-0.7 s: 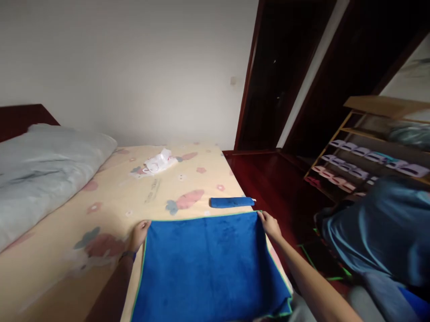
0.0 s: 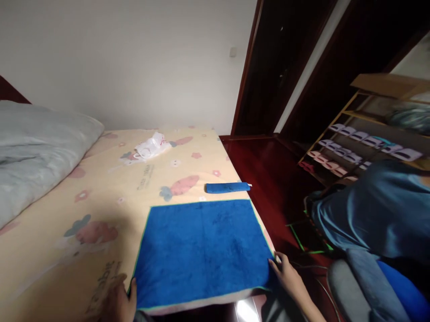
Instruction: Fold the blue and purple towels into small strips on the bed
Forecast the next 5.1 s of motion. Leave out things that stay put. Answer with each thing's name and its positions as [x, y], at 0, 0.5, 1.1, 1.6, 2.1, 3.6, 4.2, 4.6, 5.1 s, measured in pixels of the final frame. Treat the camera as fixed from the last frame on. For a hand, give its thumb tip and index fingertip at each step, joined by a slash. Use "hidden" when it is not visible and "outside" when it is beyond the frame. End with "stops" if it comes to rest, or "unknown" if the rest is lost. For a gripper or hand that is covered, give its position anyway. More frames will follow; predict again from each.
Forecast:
blue towel with green trim: [203, 250] [203, 249] [199, 249] [185, 255] [172, 261] [173, 305] [213, 302] [203, 238] [203, 241]
left hand: [135, 275]/[128, 270] [226, 278]/[230, 270] [280, 281]/[279, 273] [195, 281]/[195, 281] [128, 300]/[129, 296] unknown
right hand: [269, 255]/[271, 250] [283, 264]/[279, 258] [247, 200]/[248, 200] [200, 191]/[198, 194] [155, 208]/[155, 207] [260, 240]/[261, 233] [281, 237]/[280, 228] [236, 217]/[238, 219] [249, 253]/[256, 260]

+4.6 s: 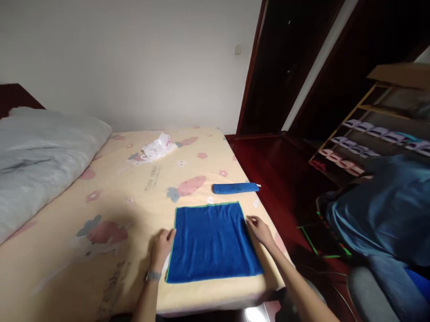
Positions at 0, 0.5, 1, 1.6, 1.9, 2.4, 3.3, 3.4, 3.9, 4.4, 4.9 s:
blue towel with green trim: [212, 241] [212, 245] [215, 256] [213, 249] stops
left hand: [174, 230]/[172, 236] [169, 269]/[166, 273] [169, 298]/[171, 288] [169, 289]/[171, 285] [168, 271]/[169, 270] [172, 273]/[171, 269] [169, 275]/[167, 266] [169, 276]/[168, 267] [170, 279]/[172, 267] [205, 298]/[206, 274] [175, 292]/[182, 272]
right hand: [246, 220]/[248, 221] [261, 259]/[269, 266] [272, 284]/[266, 275] [266, 277]/[261, 272] [264, 262]/[260, 262] [263, 258]/[261, 256] [265, 261]/[262, 259] [266, 261]/[262, 259] [267, 262]/[265, 254] [218, 293]/[215, 269] [263, 278]/[254, 260]

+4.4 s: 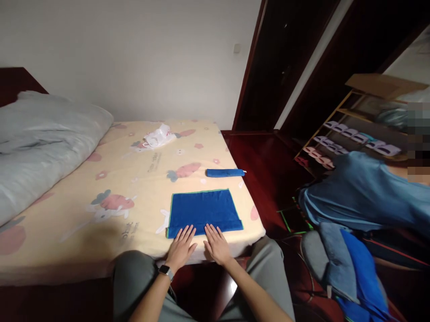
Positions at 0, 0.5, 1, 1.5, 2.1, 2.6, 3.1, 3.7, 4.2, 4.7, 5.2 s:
left hand: [196, 244]/[197, 228] [174, 240]/[179, 228] [168, 236]/[175, 230] [167, 237]/[174, 233] [168, 225]/[171, 222] [169, 224]/[169, 221] [201, 231]/[204, 218] [178, 232]/[182, 220] [170, 225]/[174, 219] [169, 228]/[176, 224] [172, 225]/[172, 222]
right hand: [206, 241]/[204, 226] [239, 233]/[234, 222] [242, 229]/[236, 222] [247, 229]/[238, 223] [241, 216]/[238, 216] [240, 216]/[238, 215] [214, 229]/[210, 215] [233, 227]/[228, 215] [239, 220]/[234, 213] [242, 221]/[236, 215] [242, 216]/[240, 214]

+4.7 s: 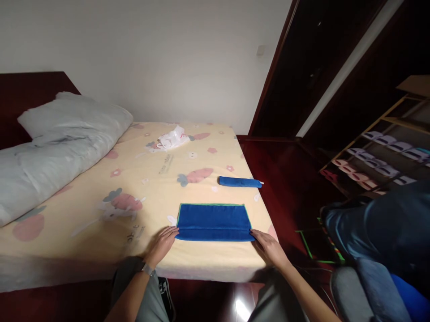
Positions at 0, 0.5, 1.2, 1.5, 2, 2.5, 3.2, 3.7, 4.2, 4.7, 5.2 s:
left hand: [174, 238]/[182, 234] [178, 235]/[178, 230] [181, 233]/[184, 225] [207, 244]/[212, 230] [185, 238]/[193, 227] [177, 232]/[184, 226] [179, 222]/[181, 216] [196, 230]/[203, 220] [206, 227]/[212, 216] [181, 223]/[188, 213] [186, 227]/[191, 215]
right hand: [257, 241]/[249, 233] [256, 234]/[253, 232] [252, 230]/[251, 223] [227, 244]/[221, 230] [246, 239]/[240, 227] [253, 235]/[247, 225] [253, 227]/[248, 221] [242, 229]/[237, 218] [222, 227]/[218, 214] [247, 225]/[239, 212] [252, 220]/[249, 214]

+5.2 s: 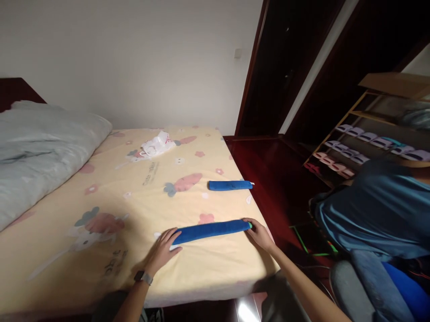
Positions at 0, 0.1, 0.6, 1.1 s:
blue towel with green trim: [210, 231] [210, 231] [211, 231] [234, 196]
left hand: [176, 245]/[181, 231] [175, 242]/[181, 231] [175, 234]/[176, 227] [205, 200]/[205, 199]
right hand: [247, 227]/[243, 220] [248, 227]/[244, 221] [249, 221]/[245, 222] [268, 189]/[267, 188]

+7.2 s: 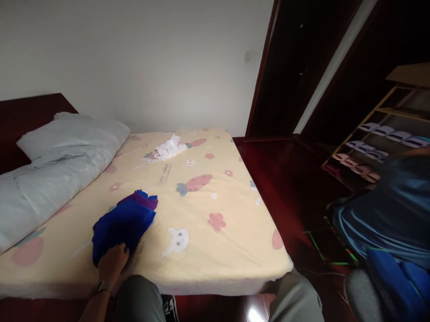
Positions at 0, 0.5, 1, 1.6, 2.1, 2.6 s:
plain blue towel: [123, 227] [123, 229] [171, 208] [204, 227] [213, 232] [219, 235]
plain blue towel: hidden hidden hidden [173, 216] [182, 222] [97, 198]
left hand: [128, 243]/[126, 245] [105, 255]/[105, 251] [185, 230]/[189, 222] [215, 264]/[218, 258] [177, 218]/[177, 215] [107, 206]/[98, 201]

